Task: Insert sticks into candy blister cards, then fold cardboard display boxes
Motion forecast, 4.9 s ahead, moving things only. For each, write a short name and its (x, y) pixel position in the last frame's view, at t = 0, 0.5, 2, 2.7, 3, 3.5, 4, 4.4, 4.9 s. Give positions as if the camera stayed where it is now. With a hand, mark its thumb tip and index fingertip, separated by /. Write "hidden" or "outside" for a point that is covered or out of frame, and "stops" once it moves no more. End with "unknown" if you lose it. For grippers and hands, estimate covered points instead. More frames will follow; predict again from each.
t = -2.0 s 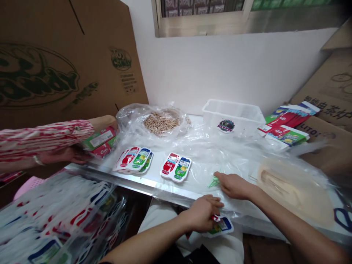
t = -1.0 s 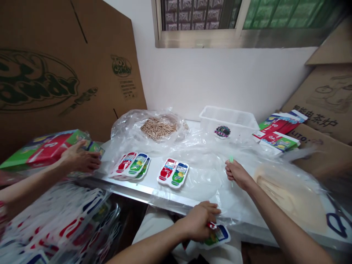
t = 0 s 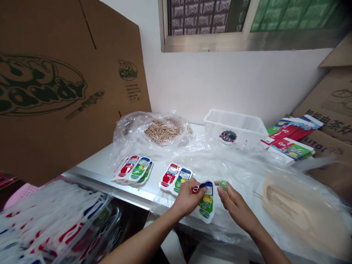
red and green twin-bottle candy pouch: (203, 199) (199, 201) (201, 211) (204, 214) (205, 217) (206, 221) (206, 224) stops
bunch of small green sticks: (223, 184) (219, 187) (213, 192) (206, 185) (206, 184) (207, 185) (208, 189) stops
left hand: (206, 188)/(199, 197) (206, 191)/(198, 194) (208, 199)/(207, 203) (211, 196)/(210, 200) (212, 194)/(214, 199) (212, 197)/(214, 201) (213, 201)/(211, 208) stops
right hand: (219, 189)/(217, 193) (217, 193)/(220, 199) (215, 199)/(204, 182) (211, 188)/(212, 194) (215, 189)/(214, 191) (215, 190)/(215, 193) (213, 192)/(213, 196) (211, 191)/(211, 195) (215, 194)/(216, 198)

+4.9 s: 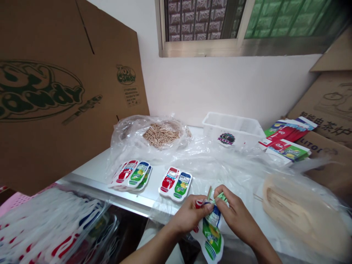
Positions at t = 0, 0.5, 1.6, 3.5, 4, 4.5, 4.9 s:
red and green twin-bottle candy pouch: (209, 231) (208, 231) (204, 216) (200, 186) (163, 129) (166, 131) (165, 132)
left hand: (215, 207)/(213, 214) (215, 204)/(212, 213) (213, 199)/(204, 206) (199, 177)/(197, 184) (162, 125)/(161, 131) (166, 128)/(160, 126) (174, 181)/(166, 173)
right hand: (217, 198)/(218, 203) (216, 197)/(217, 202) (213, 187)/(212, 190) unknown

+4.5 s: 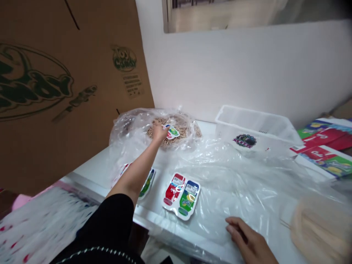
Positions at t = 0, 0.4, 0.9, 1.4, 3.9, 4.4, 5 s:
stack of twin-bottle candy pouches: (182, 196) (183, 197) (183, 202) (198, 210) hidden hidden outside
left hand: (171, 127)/(164, 125) (179, 195)/(171, 182) (181, 199)/(175, 195) (193, 222)/(192, 192) unknown
right hand: (227, 229)/(223, 223) (198, 198)/(201, 195) (194, 199)/(195, 195) (203, 216)/(202, 211) unknown

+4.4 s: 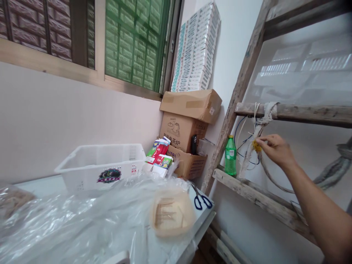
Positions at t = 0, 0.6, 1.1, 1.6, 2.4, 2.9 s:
yellow rubber band: (256, 144) (188, 205) hidden hidden outside outside
right hand: (257, 143)/(256, 141) (192, 202)/(190, 205) (135, 248)/outside outside outside outside

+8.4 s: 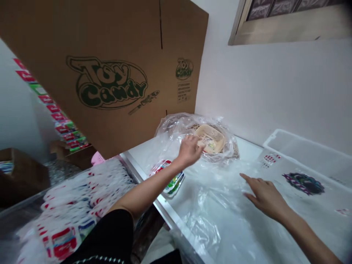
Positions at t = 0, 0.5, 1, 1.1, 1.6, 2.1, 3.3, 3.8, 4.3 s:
clear plastic sheet: (237, 231) (237, 231) outside outside outside outside (328, 250) outside outside
left hand: (204, 149)/(202, 142) (206, 229)/(199, 204) (226, 240)/(220, 225) (244, 250)/(234, 224) (224, 247)/(223, 232) outside (311, 257)/(329, 246) (318, 250)/(316, 247) outside

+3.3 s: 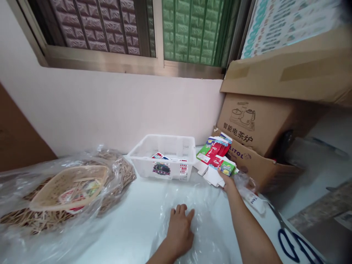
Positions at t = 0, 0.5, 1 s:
clear plastic sheet: (187, 224) (199, 226) (198, 216)
left hand: (190, 235)/(194, 211) (191, 223)/(193, 218) (184, 258)/(193, 231)

